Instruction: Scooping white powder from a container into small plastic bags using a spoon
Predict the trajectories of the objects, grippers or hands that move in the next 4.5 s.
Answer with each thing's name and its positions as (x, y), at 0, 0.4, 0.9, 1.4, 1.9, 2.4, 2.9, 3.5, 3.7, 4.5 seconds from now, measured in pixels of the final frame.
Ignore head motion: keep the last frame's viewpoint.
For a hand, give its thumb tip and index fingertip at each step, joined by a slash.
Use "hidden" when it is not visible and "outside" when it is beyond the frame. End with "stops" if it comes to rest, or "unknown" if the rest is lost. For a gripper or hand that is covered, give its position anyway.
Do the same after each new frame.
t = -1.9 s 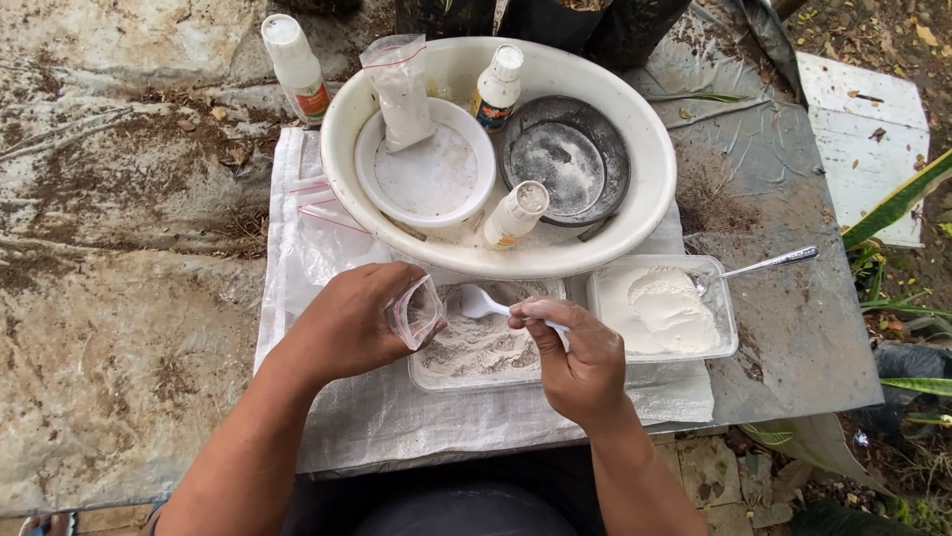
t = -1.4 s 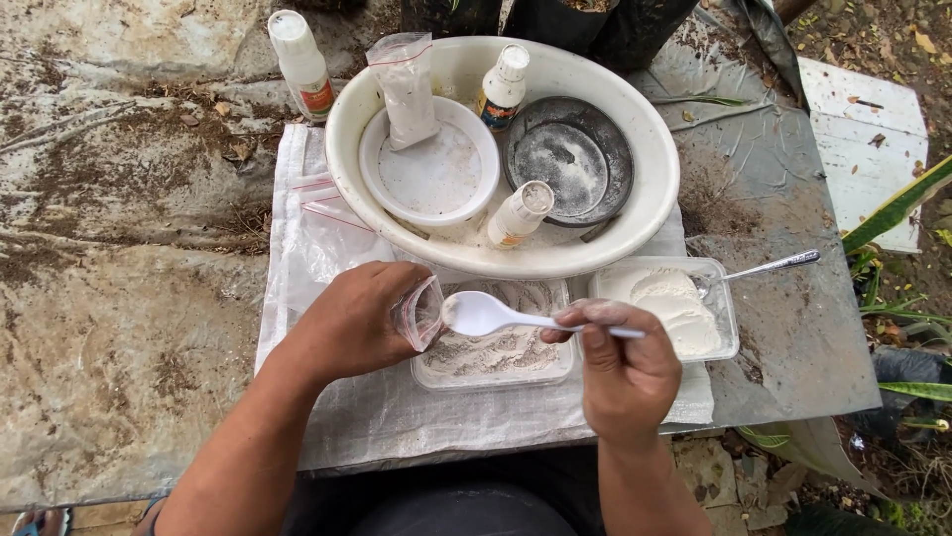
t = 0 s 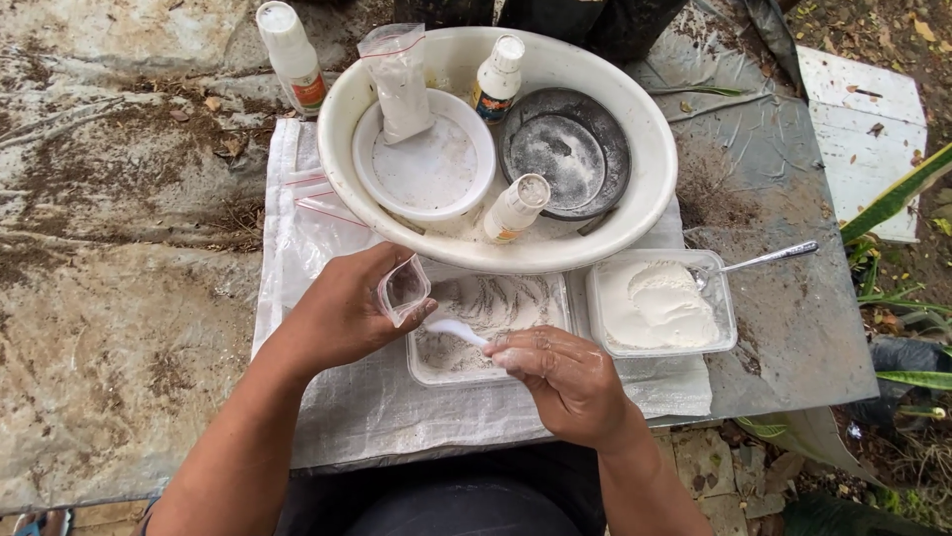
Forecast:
white plastic spoon: (480, 341) (516, 327) (529, 362) (558, 316) (531, 311) (526, 311) (543, 303) (460, 324) (523, 311) (533, 307)
small clear zip bag with red strip: (403, 292) (402, 293) (404, 295) (407, 300) (414, 305) stops
left hand: (432, 308)/(428, 273) (430, 308)/(428, 273) (434, 307)/(432, 273) (434, 320)/(431, 268) (433, 325)/(431, 270) (436, 326)/(432, 271) (434, 328)/(433, 271) stops
right hand: (514, 364)/(502, 360) (537, 361)/(527, 354) (551, 379)/(542, 375) (578, 333)/(569, 328) (553, 325)/(546, 320) (551, 313)/(544, 311) (583, 299)/(573, 293) (502, 351)/(487, 345) (552, 326)/(545, 320) (566, 308)/(555, 306)

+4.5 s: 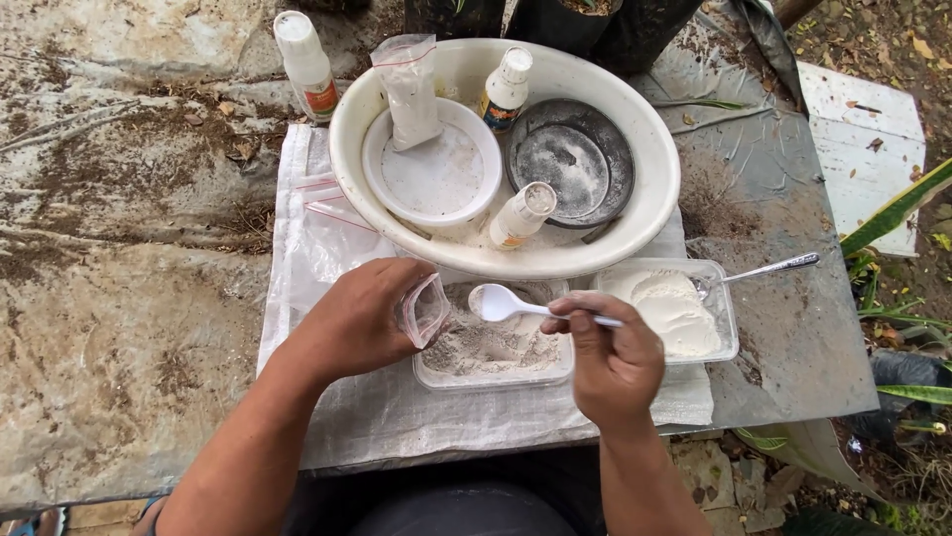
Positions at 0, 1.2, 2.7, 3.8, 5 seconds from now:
white plastic spoon: (540, 311) (517, 309) (517, 307) (512, 310) (507, 327)
small clear zip bag with red strip: (424, 311) (424, 310) (423, 309) (388, 274) (415, 298)
left hand: (439, 336)/(440, 275) (437, 339)/(439, 278) (441, 336)/(441, 276) (424, 290)/(411, 260) (442, 331)/(444, 259)
right hand: (573, 313)/(562, 310) (539, 314)/(531, 310) (542, 309)/(534, 308) (538, 335)/(533, 330) (530, 350)/(516, 348)

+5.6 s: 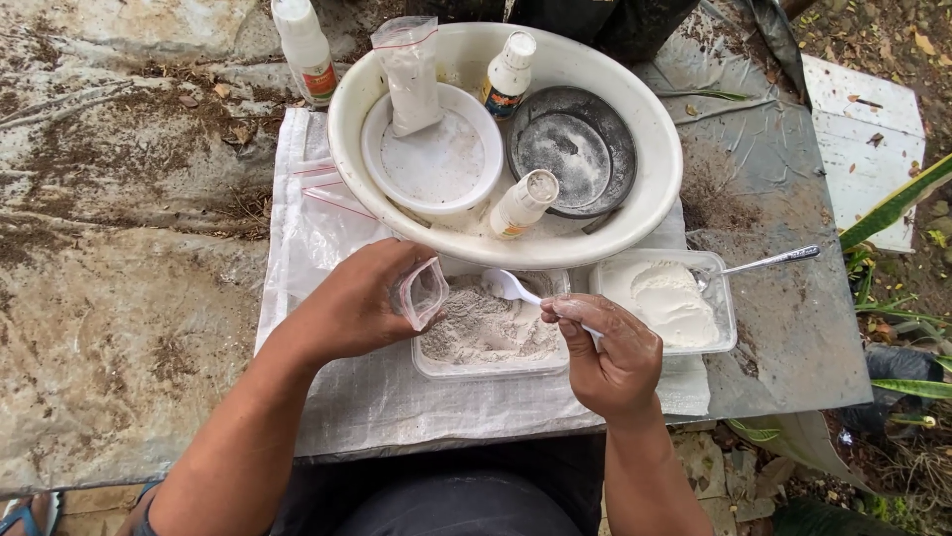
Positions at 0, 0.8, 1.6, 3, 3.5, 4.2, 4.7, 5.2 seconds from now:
white plastic spoon: (535, 301) (549, 304) (502, 312) (505, 307) (530, 310) (508, 305) (528, 304) (471, 304)
left hand: (452, 318)/(457, 251) (447, 322)/(452, 258) stops
right hand: (557, 317)/(551, 312) (581, 313)/(574, 308) (530, 350)/(527, 337) (525, 321)/(523, 310) (560, 335)/(559, 325) (530, 307)/(521, 302) (571, 312)/(566, 300) (505, 333)/(492, 329)

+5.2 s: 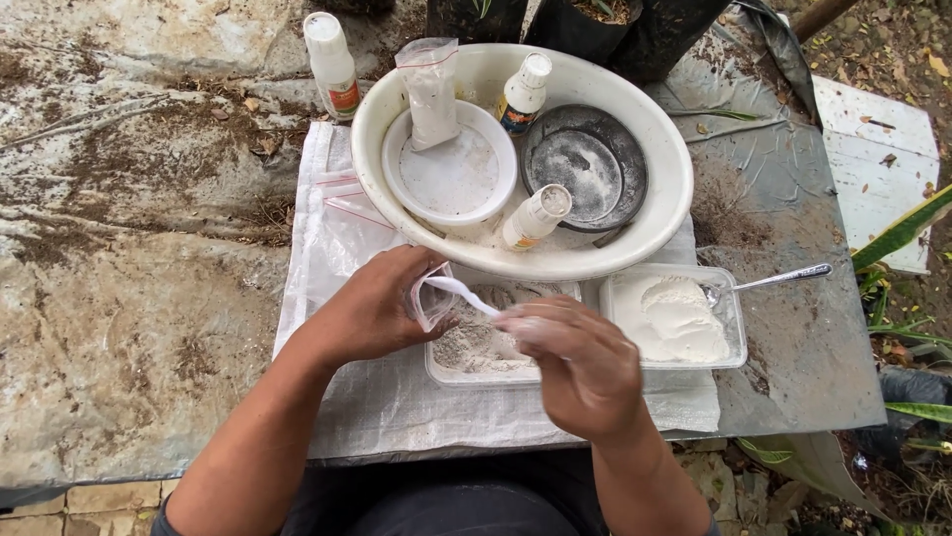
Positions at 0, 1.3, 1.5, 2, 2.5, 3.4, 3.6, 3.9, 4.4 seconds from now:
white plastic spoon: (488, 310) (535, 312) (524, 321) (546, 321) (583, 320) (575, 319) (572, 314) (567, 320) (558, 329)
right hand: (520, 338)/(508, 334) (549, 326)/(543, 320) (537, 333)/(532, 328) (565, 335)/(558, 328) (598, 347)/(590, 347) (582, 348)/(559, 343) (576, 341)/(554, 336) (566, 338)/(552, 334) (546, 332)/(540, 334)

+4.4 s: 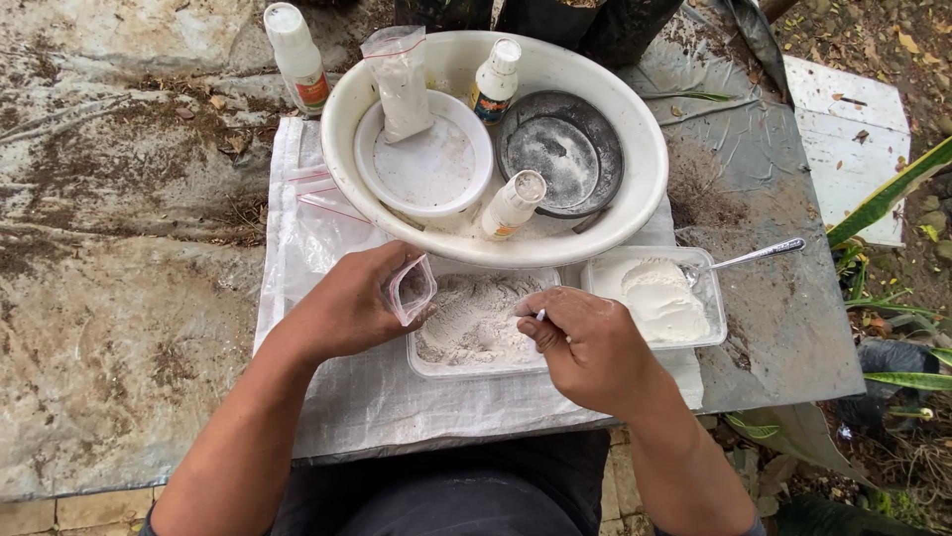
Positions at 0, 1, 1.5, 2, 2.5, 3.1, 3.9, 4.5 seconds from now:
white plastic spoon: (537, 316) (485, 309) (486, 316) (512, 300) (511, 296) (509, 299) (532, 298) (425, 305)
right hand: (525, 319)/(519, 322) (494, 293)/(490, 303) (502, 320)/(497, 318) (529, 308)/(520, 306) (530, 305)/(522, 303) (529, 306)/(521, 306) (570, 298)/(560, 295) (451, 331)/(435, 328)

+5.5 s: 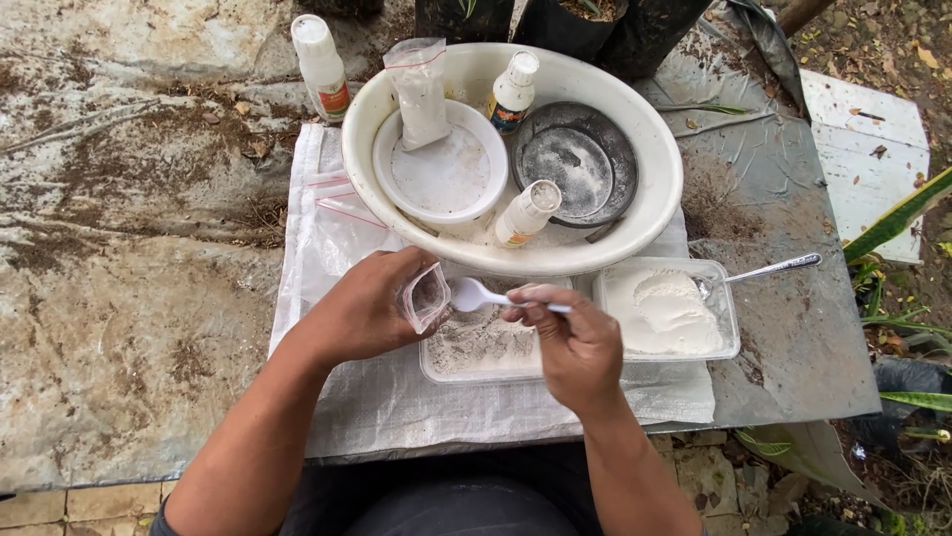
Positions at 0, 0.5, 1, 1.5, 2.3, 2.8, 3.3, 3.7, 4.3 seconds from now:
white plastic spoon: (506, 301) (510, 304) (511, 295) (498, 293) (478, 295) (472, 289) (489, 281) (543, 274) (536, 287)
small clear zip bag with red strip: (425, 298) (422, 302) (426, 297) (425, 296) (425, 297) (407, 277) (409, 281) (413, 281) (425, 292)
left hand: (443, 327)/(447, 274) (445, 325)/(450, 271) (445, 329)/(451, 272) (445, 329)/(452, 272) (448, 322)/(449, 272) (438, 294)/(431, 259) (437, 296)/(432, 262) (442, 304)/(435, 262) (453, 314)/(446, 263)
right hand: (525, 302)/(516, 300) (537, 321)/(529, 316) (533, 295)/(523, 295) (519, 288)/(506, 289) (504, 310)/(492, 305) (480, 292)/(475, 285) (501, 272)/(489, 267) (587, 254)/(575, 240) (572, 296)/(560, 289)

